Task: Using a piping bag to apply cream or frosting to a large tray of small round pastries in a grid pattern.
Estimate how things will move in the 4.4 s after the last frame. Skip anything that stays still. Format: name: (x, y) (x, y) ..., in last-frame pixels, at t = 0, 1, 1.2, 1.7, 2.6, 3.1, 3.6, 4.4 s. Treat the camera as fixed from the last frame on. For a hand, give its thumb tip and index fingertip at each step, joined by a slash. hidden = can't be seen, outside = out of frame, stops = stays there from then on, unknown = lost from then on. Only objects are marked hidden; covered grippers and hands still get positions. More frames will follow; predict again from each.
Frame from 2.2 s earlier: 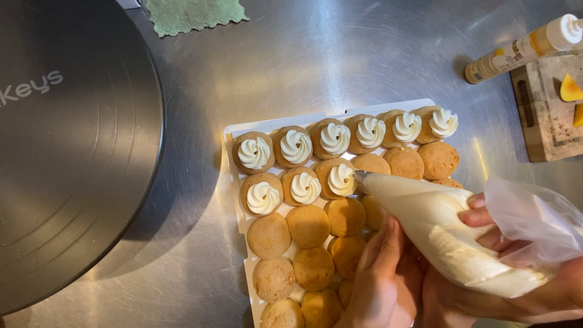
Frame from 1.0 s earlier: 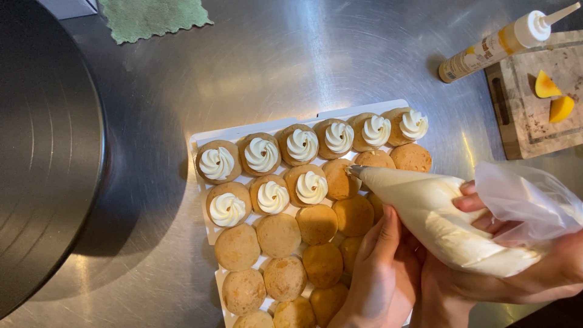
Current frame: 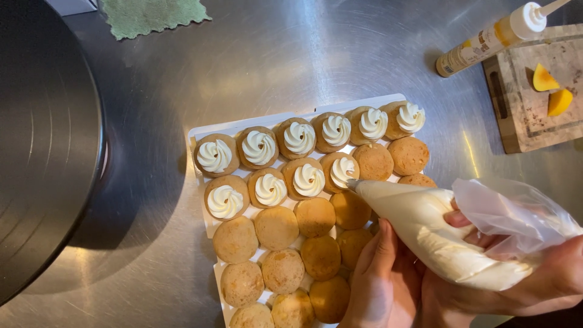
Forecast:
piping bag of white cream: (445, 231) (486, 221) (480, 222) (477, 212) (470, 230) (480, 224) (492, 205) (505, 205)
left hand: (384, 222)/(414, 202) (426, 209)/(450, 191) (424, 208)/(448, 194) (416, 199)/(449, 187) (409, 220)/(440, 205) (420, 212)/(451, 199) (445, 205)/(463, 173) (447, 194)/(480, 187)
right hand: (507, 219)/(558, 229) (552, 237)/(527, 230) (500, 190)/(547, 218) outside/(538, 226) (520, 192)/(558, 221) (552, 193)/(575, 227) outside/(564, 234) outside

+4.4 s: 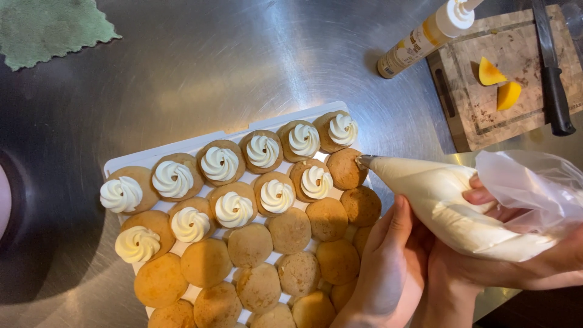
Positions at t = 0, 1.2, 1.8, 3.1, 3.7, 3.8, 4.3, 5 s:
piping bag of white cream: (457, 206) (456, 222) (459, 199) (285, 292) (270, 307) (260, 318) outside (296, 293)
left hand: (400, 199)/(434, 188) (400, 213)/(437, 197) (403, 194)/(433, 180) (259, 281)/(295, 250) (234, 301)/(288, 257) (228, 308)/(289, 262) outside/(290, 287) (251, 302)/(288, 261)
right hand: outside/(537, 226) (506, 192)/(566, 224) (576, 237)/(526, 223) outside outside outside outside outside/(360, 321)

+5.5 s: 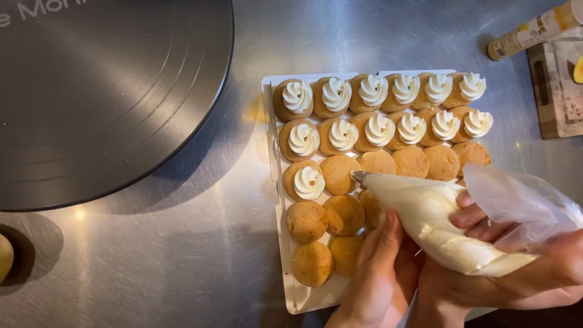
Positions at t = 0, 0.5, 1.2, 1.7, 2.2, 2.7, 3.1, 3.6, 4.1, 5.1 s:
piping bag of white cream: (443, 221) (440, 218) (437, 230) (448, 222) (474, 221) (471, 211) (463, 215) (469, 223) (469, 219) (498, 215)
left hand: (392, 213)/(427, 200) (388, 210)/(429, 192) (383, 221)/(420, 195) (392, 214)/(439, 197) (428, 210)/(457, 194) (417, 206)/(445, 188) (412, 208)/(440, 188) (410, 217)/(442, 196) (417, 210)/(447, 194) (438, 202)/(470, 191)
right hand: (520, 190)/(489, 209) outside/(496, 249) (388, 208)/(575, 239) (460, 173)/(545, 217) outside/(572, 207) (571, 198)/(548, 216) (493, 171)/outside (438, 202)/outside unknown

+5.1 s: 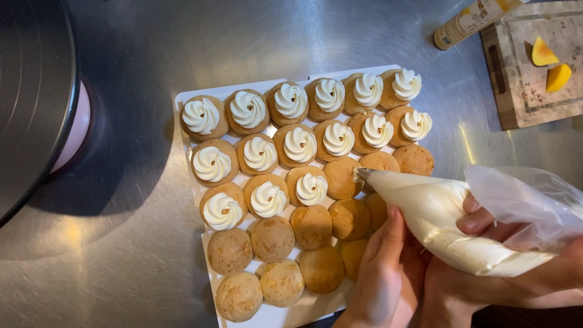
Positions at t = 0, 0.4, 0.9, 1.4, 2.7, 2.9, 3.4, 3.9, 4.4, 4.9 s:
piping bag of white cream: (450, 222) (441, 221) (441, 230) (448, 225) (468, 216) (463, 220) (472, 229) (476, 214) (493, 222) (484, 217)
left hand: (394, 208)/(430, 193) (383, 208)/(423, 188) (384, 218)/(426, 204) (390, 211)/(437, 195) (413, 203)/(454, 188) (408, 207)/(458, 190) (410, 217)/(447, 203) (421, 203)/(458, 191) (446, 205)/(481, 196) (432, 203)/(470, 190)
right hand: (426, 197)/(580, 236) (434, 190)/(476, 239) (483, 223)/(512, 259) (528, 226)/(540, 240) (543, 225)/(504, 233) (495, 222)/(498, 234) (450, 211)/outside (524, 217)/(513, 235) (555, 236)/(533, 241) (535, 216)/(510, 238)

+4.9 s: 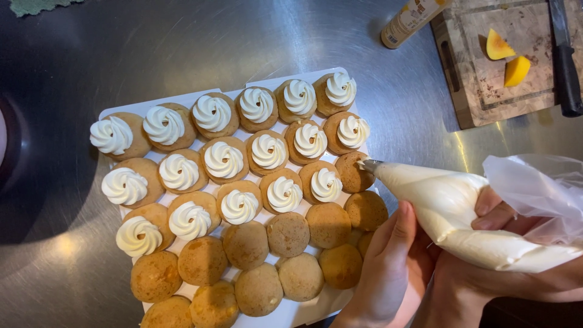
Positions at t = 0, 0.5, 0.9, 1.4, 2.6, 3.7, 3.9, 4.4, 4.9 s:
piping bag of white cream: (465, 215) (461, 224) (465, 228) (476, 201) hidden (297, 298) (268, 308) (281, 292) (259, 303)
left hand: (405, 204)/(446, 188) (400, 213)/(438, 196) (408, 214)/(445, 201) (415, 200)/(451, 184) unknown
right hand: (518, 211)/(496, 234) (492, 212)/(496, 225) (464, 213)/(499, 219) outside/(540, 218) unknown

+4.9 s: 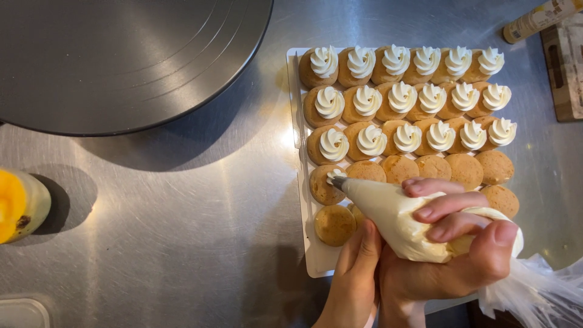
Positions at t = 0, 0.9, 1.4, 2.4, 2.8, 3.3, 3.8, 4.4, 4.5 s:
piping bag of white cream: (415, 217) (419, 231) (424, 214) (449, 216) (444, 228) (449, 233) (456, 215) (483, 221) (482, 218)
left hand: (368, 221)/(395, 198) (370, 233)/(388, 226) (378, 222)/(405, 203) (401, 216)/(431, 200) (394, 228)/(418, 211) (402, 231)/(427, 218) (411, 219)/(435, 206) (434, 220)/(461, 205) (434, 217)/(462, 204)
right hand: (505, 235)/(435, 241) (499, 247)/(437, 257) (533, 245)/(454, 239) (565, 234)/(478, 239) (553, 245)/(472, 254) (559, 251)/(481, 258) (578, 232)/(496, 242) outside/(516, 241) outside/(516, 239)

